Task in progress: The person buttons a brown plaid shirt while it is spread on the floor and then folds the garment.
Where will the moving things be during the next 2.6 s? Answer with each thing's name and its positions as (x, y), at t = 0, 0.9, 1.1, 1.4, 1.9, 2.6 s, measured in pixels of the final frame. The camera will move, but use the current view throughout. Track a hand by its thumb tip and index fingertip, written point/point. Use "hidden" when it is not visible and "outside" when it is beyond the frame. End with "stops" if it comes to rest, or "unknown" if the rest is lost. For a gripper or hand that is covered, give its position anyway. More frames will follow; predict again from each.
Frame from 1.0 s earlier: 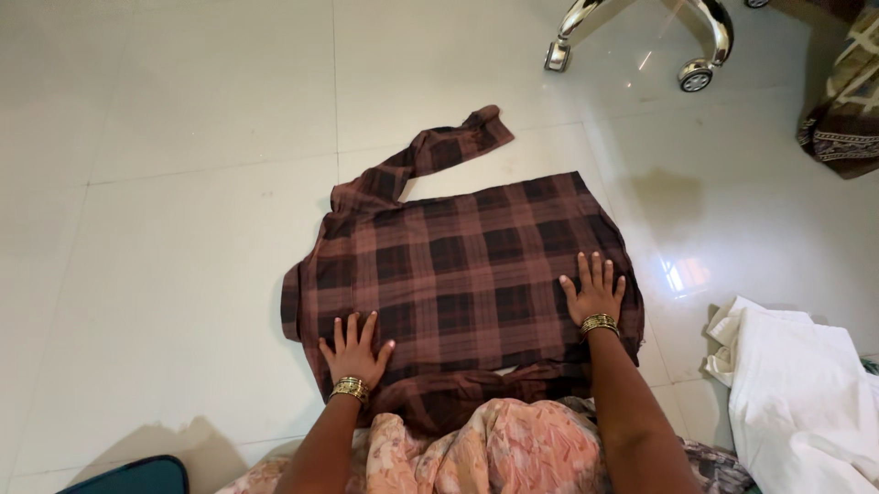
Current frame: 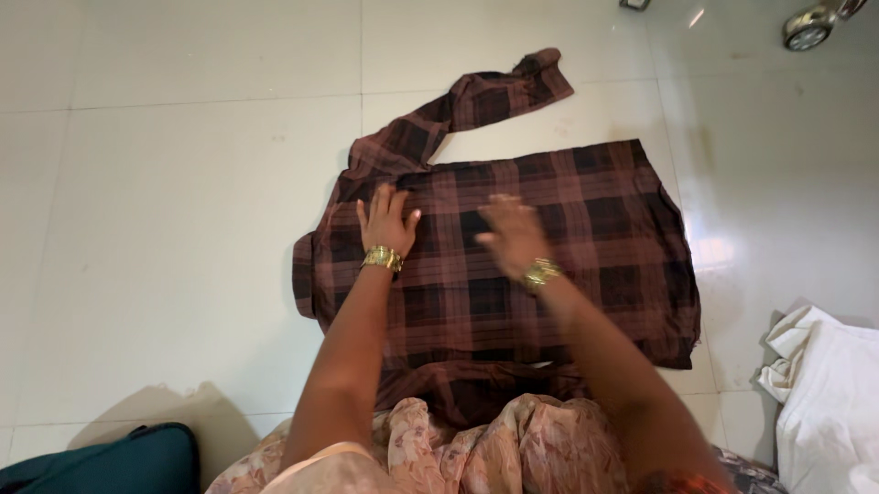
brown plaid shirt: (494, 261) (494, 261) (494, 261) (494, 261) (494, 261) (513, 248)
left hand: (417, 213)/(401, 191) (409, 200)/(376, 171) (410, 200)/(378, 172) (409, 209)/(379, 178) (452, 303)/(430, 263) (410, 324)/(400, 307)
right hand: (485, 237)/(493, 209) (501, 247)/(513, 206) (576, 227)/(594, 193) (625, 207)/(653, 180) (536, 297)/(543, 258) (629, 357)/(654, 346)

